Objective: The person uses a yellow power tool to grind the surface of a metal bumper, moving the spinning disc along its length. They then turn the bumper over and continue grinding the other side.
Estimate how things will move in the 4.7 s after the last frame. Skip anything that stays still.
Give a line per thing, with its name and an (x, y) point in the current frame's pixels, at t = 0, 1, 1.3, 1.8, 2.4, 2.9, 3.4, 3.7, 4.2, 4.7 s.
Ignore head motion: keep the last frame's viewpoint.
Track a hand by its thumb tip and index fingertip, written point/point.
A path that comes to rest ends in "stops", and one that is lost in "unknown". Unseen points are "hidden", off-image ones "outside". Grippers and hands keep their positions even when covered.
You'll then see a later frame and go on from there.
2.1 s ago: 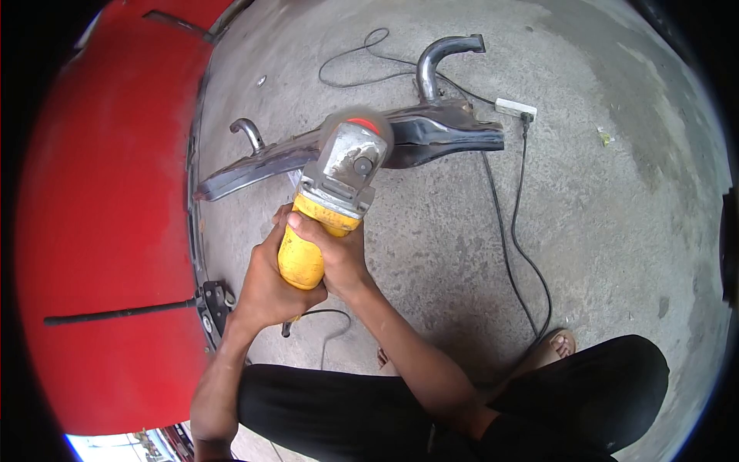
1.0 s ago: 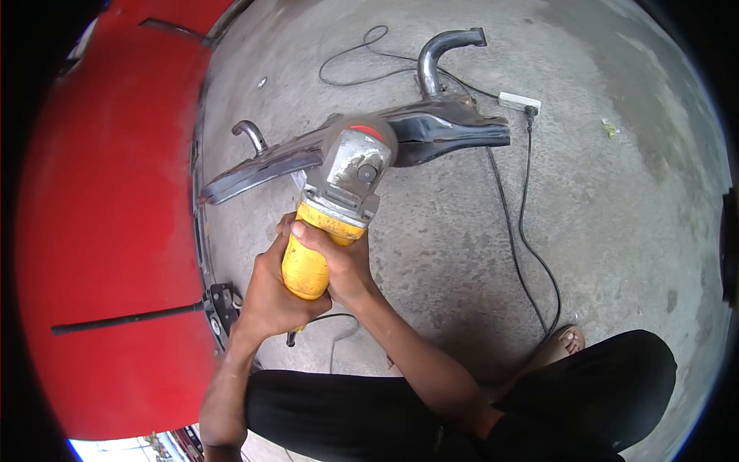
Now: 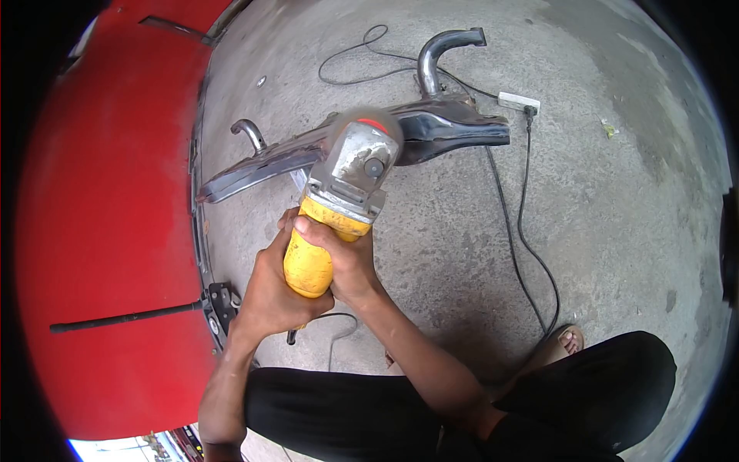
yellow angle grinder: (341, 200) (338, 201) (338, 200) (338, 201) (336, 203) (335, 203) (331, 204) (329, 203) (325, 197) (331, 188)
right hand: (297, 226)/(300, 205) (296, 227)/(297, 208) (295, 227)/(298, 208) (294, 229)/(297, 208) (293, 229)/(297, 206) (291, 228)/(295, 208) (289, 228)/(294, 209) (287, 227)/(293, 210) (284, 220)/(288, 206) (286, 213)/(291, 199)

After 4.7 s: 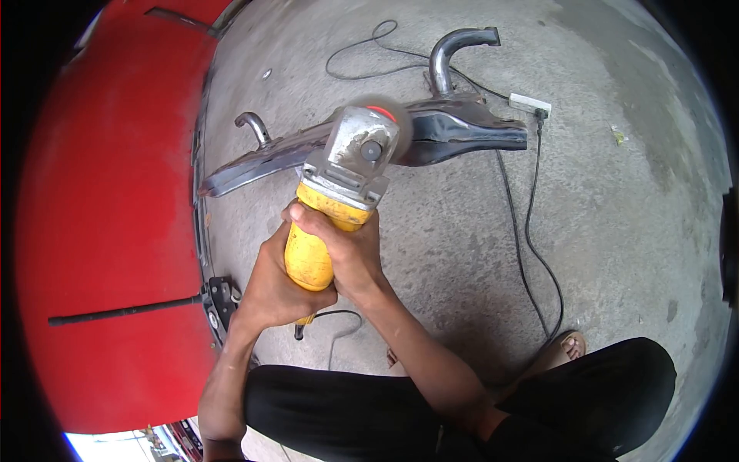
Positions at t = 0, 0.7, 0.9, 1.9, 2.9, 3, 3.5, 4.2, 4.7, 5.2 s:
yellow angle grinder: (341, 187) (337, 192) (337, 194) (338, 201) (335, 201) (335, 201) (331, 200) (338, 211) (347, 215) (349, 216)
right hand: (294, 213)/(299, 197) (291, 212)/(299, 197) (290, 215)/(297, 198) (292, 220)/(299, 204) (291, 220)/(295, 207) (291, 220)/(296, 207) (289, 220)/(294, 207) (293, 230)/(300, 212) (297, 232)/(306, 213) (300, 232)/(308, 215)

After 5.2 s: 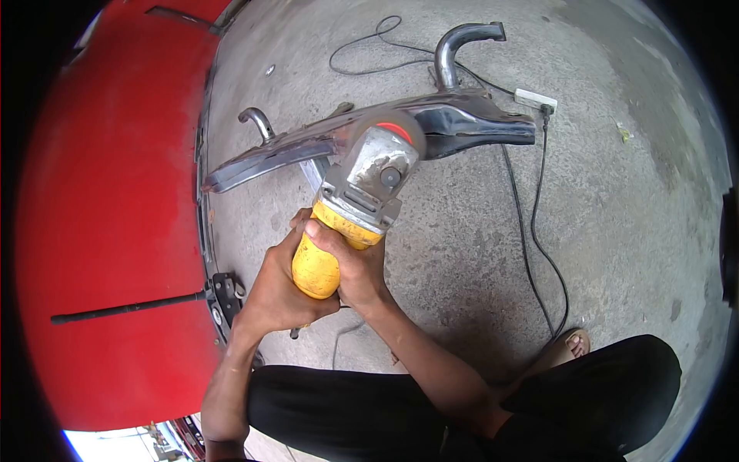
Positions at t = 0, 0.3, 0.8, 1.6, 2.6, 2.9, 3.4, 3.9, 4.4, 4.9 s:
yellow angle grinder: (354, 210) (353, 211) (351, 211) (349, 210) (339, 200) (342, 204) (339, 198) (337, 194) (335, 190) (352, 205)
left hand: (338, 303)/(330, 228) (336, 303)/(329, 232) (336, 305)/(328, 233) (335, 304)/(326, 235) (329, 298)/(319, 237) (331, 300)/(323, 241) (329, 298)/(319, 240) (331, 296)/(319, 239) (328, 294)/(317, 236) (337, 301)/(328, 234)
right hand: (304, 227)/(313, 209) (302, 228)/(311, 210) (301, 229)/(310, 211) (304, 229)/(311, 207) (296, 222)/(302, 204) (298, 224)/(306, 205) (296, 221)/(300, 205) (294, 218)/(300, 202) (293, 215)/(298, 200) (300, 223)/(309, 204)

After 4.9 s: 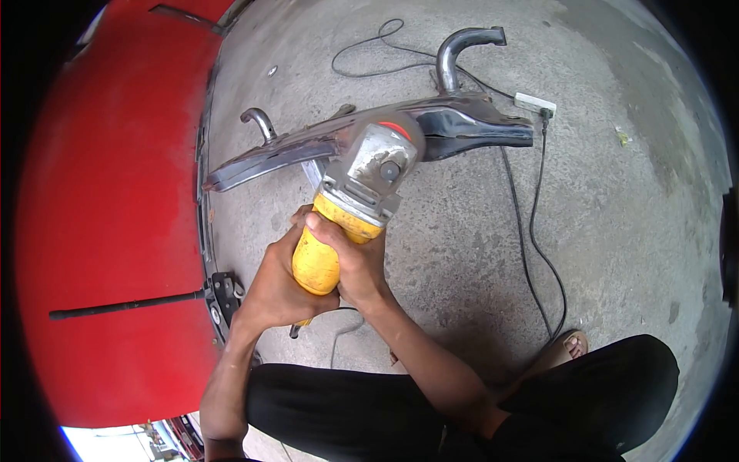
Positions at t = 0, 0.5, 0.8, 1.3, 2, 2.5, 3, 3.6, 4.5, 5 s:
yellow angle grinder: (354, 203) (371, 202) (380, 199) stops
left hand: (338, 299)/(330, 232) (348, 301)/(343, 225) (354, 297)/(352, 218) (354, 296)/(353, 219) (353, 296)/(352, 223) stops
right hand: (303, 220)/(313, 202) (323, 219)/(330, 196) (331, 215)/(339, 197) (335, 217)/(340, 191) (333, 216)/(341, 188) unknown

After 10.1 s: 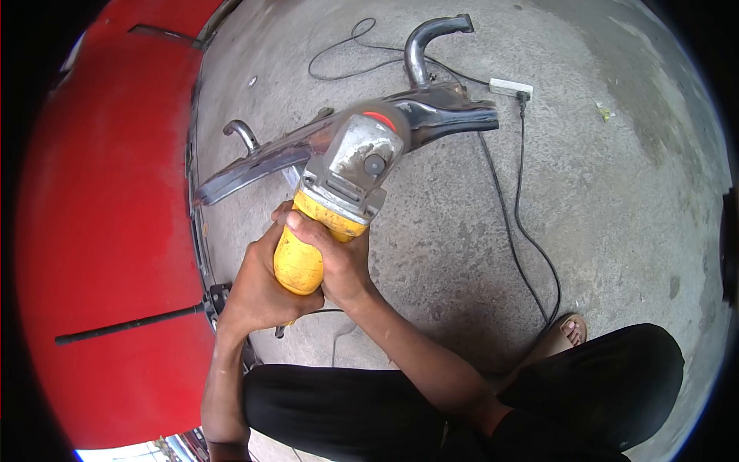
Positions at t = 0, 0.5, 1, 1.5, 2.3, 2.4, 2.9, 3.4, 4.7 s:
yellow angle grinder: (336, 201) (328, 204) (316, 201) (325, 212) (369, 207) (376, 204) (387, 198) (377, 201) (367, 169)
left hand: (321, 297)/(313, 229) (318, 295)/(309, 232) (313, 294)/(300, 241) (316, 300)/(303, 233) (341, 297)/(334, 217) (344, 296)/(338, 216) (354, 294)/(348, 206) (350, 298)/(343, 215) (353, 289)/(345, 221)
right hand: (290, 223)/(296, 195) (283, 226)/(291, 199) (275, 225)/(280, 204) (280, 230)/(284, 212) (319, 224)/(322, 198) (325, 222)/(327, 196) (335, 217)/(339, 188) (326, 220)/(332, 187) (317, 189)/(323, 166)

